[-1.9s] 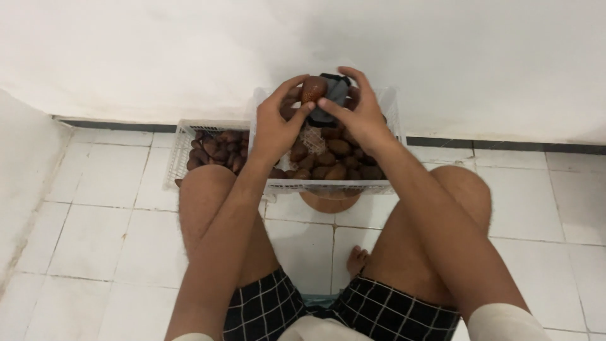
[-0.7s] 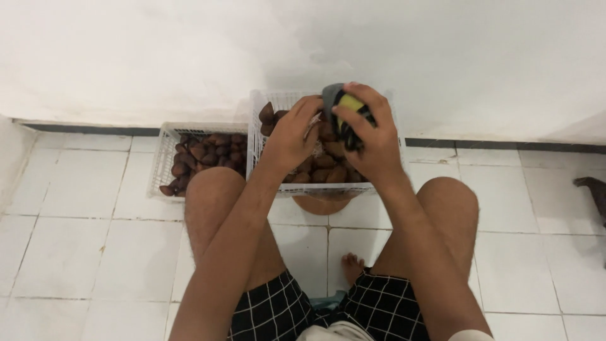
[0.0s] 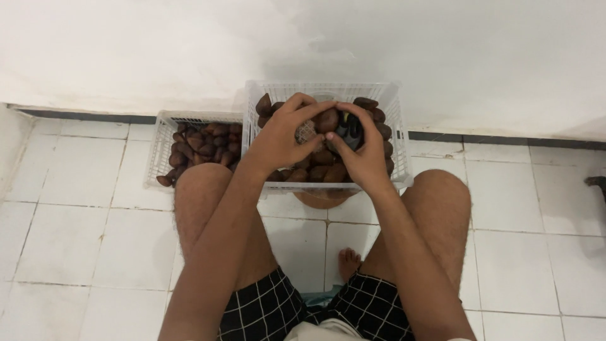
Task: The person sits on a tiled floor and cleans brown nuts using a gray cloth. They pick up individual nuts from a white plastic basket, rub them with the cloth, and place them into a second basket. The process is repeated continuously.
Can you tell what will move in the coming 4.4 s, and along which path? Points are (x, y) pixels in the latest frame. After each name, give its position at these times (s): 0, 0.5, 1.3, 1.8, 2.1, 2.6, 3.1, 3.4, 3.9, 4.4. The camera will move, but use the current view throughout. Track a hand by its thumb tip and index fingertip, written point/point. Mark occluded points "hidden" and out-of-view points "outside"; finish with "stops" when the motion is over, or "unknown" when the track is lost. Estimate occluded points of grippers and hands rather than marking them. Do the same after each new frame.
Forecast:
brown pointed nut with orange tip: (326, 120) (326, 117) (331, 121) (322, 118) (323, 116) (324, 106) (328, 110) (324, 114) (332, 108) (326, 120)
gray and yellow cloth: (349, 130) (353, 128) (356, 125) (344, 126) (346, 126) (358, 116) (357, 122) (352, 122) (364, 119) (349, 124)
left hand: (322, 138)/(334, 102) (325, 134)/(330, 100) (343, 140)/(336, 105) (321, 132)/(326, 104) (327, 129)/(328, 99) (330, 117)/(317, 95) (334, 106)/(336, 97) (323, 100)/(333, 106) (341, 119)/(337, 86) (327, 103)/(343, 94)
right hand: (327, 131)/(338, 102) (344, 140)/(348, 107) (342, 135)/(347, 107) (352, 149)/(341, 110) (341, 144)/(326, 126) (355, 134)/(350, 105) (343, 142)/(341, 123) (346, 142)/(338, 120) (356, 141)/(357, 108) (339, 143)/(332, 118)

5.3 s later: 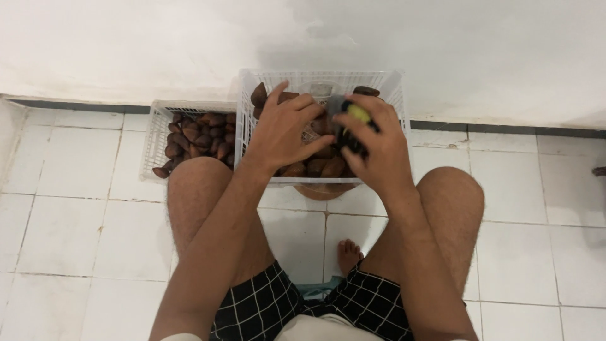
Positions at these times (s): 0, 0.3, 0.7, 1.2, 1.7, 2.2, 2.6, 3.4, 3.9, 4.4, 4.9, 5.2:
brown pointed nut with orange tip: (322, 124) (326, 125) (329, 119) (328, 105) (334, 107) (316, 109) (312, 114) (324, 116) (320, 117) (323, 109) (312, 116) (277, 105)
gray and yellow cloth: (348, 123) (354, 121) (363, 115) (352, 120) (359, 117) (375, 103) (352, 110) (346, 123) (343, 122) (351, 120) (326, 139) (336, 115)
left hand: (334, 137)/(321, 116) (340, 140)/(323, 117) (337, 135)/(322, 114) (336, 122)/(335, 89) (329, 128)/(333, 80) (300, 102)/(320, 102) (305, 108)/(313, 113) (329, 140)/(322, 98) (324, 128)/(327, 104) (317, 124)/(317, 90) (311, 134)/(305, 101) (273, 123)/(265, 99)
right hand: (339, 136)/(333, 118) (349, 136)/(342, 110) (359, 130)/(347, 106) (359, 125)/(354, 94) (346, 112)/(367, 92) (373, 106)/(376, 80) (345, 123)/(341, 90) (338, 123)/(341, 94) (335, 131)/(335, 97) (353, 115)/(355, 100) (327, 132)/(327, 118) (344, 124)/(364, 98)

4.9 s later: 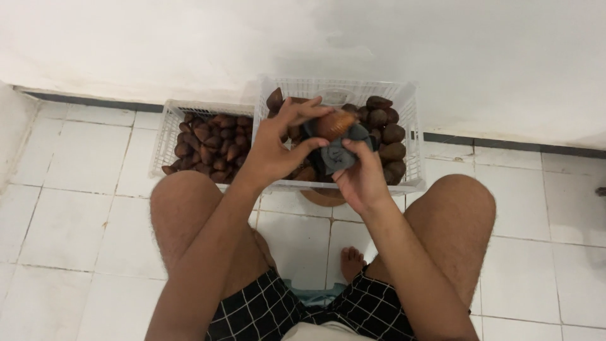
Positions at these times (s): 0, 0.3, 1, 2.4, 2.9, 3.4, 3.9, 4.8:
brown pointed nut with orange tip: (334, 124) (299, 111) (260, 133) (321, 135) (341, 136) (345, 130) (348, 129) (337, 121)
gray and yellow cloth: (343, 147) (356, 124) (295, 126) (348, 144) (357, 142) (366, 141) (349, 162) (383, 146)
left hand: (332, 141)/(329, 109) (295, 128)/(288, 105) (265, 148)/(254, 118) (323, 150)/(324, 114) (350, 151)/(349, 114) (347, 147)/(349, 111) (345, 143)/(341, 109) (335, 138)/(330, 104)
right hand: (345, 140)/(345, 126) (364, 133)/(385, 108) (299, 132)/(291, 94) (349, 156)/(348, 119) (357, 157)/(353, 120) (366, 154)/(364, 116) (364, 158)/(359, 153) (392, 162)/(405, 125)

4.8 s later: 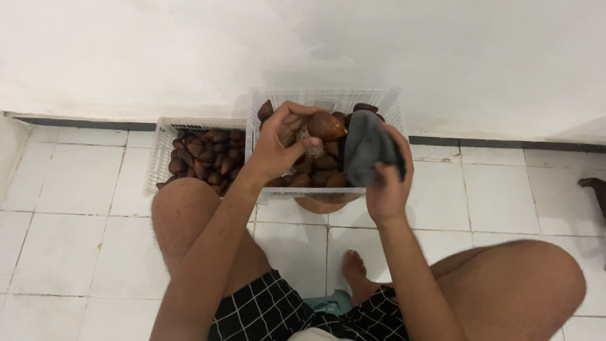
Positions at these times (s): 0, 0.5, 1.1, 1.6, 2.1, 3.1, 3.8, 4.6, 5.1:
brown pointed nut with orange tip: (326, 126) (311, 127) (289, 140) (205, 125) (201, 167) (202, 175) (192, 148) stops
gray and yellow cloth: (370, 148) (351, 153) (312, 162) (332, 143) (316, 150) (316, 156) (317, 155) (320, 152) (319, 147)
left hand: (324, 143)/(318, 111) (311, 143)/(304, 113) (294, 155)/(287, 122) (209, 133)/(198, 111) (210, 174)/(202, 161) (206, 164)/(202, 181) (202, 165)/(202, 164) (233, 135)/(230, 123) (315, 149)/(316, 128)
right hand: (380, 162)/(389, 126) (354, 170)/(346, 132) (307, 182)/(299, 145) (339, 151)/(324, 122) (315, 155)/(305, 133) (316, 163)/(307, 142) (314, 161)/(305, 141) (316, 157)/(310, 138) (330, 144)/(339, 126)

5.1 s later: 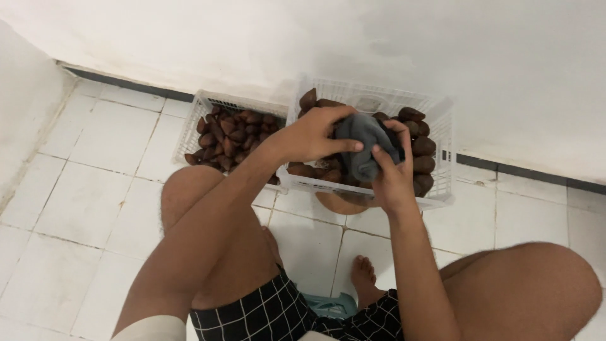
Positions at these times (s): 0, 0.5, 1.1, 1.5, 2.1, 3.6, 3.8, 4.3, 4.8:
gray and yellow cloth: (365, 144) (364, 124) (370, 152) (355, 146) (367, 153) (376, 145) (375, 145) (388, 132) (389, 129)
left hand: (363, 145)/(366, 125) (364, 137)/(360, 102) (368, 156)/(377, 121) (361, 123)/(359, 112) (364, 116)/(352, 131) (381, 146)/(380, 112) (376, 149)/(379, 111) (370, 143)/(371, 92) (369, 125)/(374, 95)
right hand: (377, 143)/(389, 126) (380, 134)/(390, 126) (374, 140)/(377, 132) (372, 150)/(373, 135) (402, 136)/(402, 125) (380, 144)/(385, 129) (383, 142)/(385, 126) (396, 140)/(402, 120) (405, 142)/(416, 119)

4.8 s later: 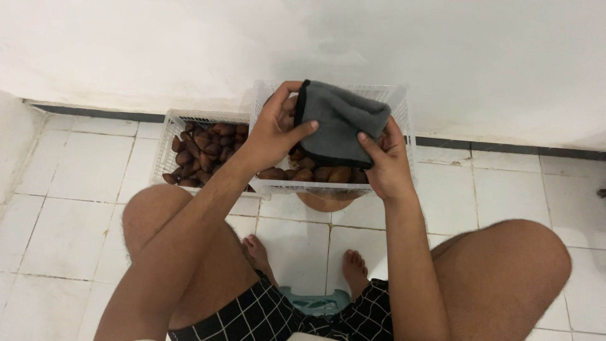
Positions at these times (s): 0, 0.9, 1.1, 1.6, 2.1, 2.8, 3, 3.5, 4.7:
gray and yellow cloth: (340, 123) (344, 137) (344, 126) (394, 108) (430, 102) (418, 96) (427, 95) (355, 106) (366, 106)
brown pointed nut: hidden hidden hidden hidden hidden (338, 155) (350, 146) (334, 105) (335, 99)
left hand: (317, 122)/(317, 93) (316, 146)/(329, 117) (322, 135)/(329, 104) (358, 128)/(358, 94) (347, 158)/(344, 145) (338, 180)/(328, 171) (346, 159)/(345, 142) (341, 116)/(345, 98) (331, 110)/(339, 86)
right hand: (359, 133)/(366, 110) (347, 144)/(375, 124) (368, 127)/(375, 105) (418, 98)/(398, 94) (428, 93)/(431, 82) (411, 90)/(421, 69) (418, 92)/(434, 63) (373, 114)/(352, 85) (378, 118)/(376, 84)

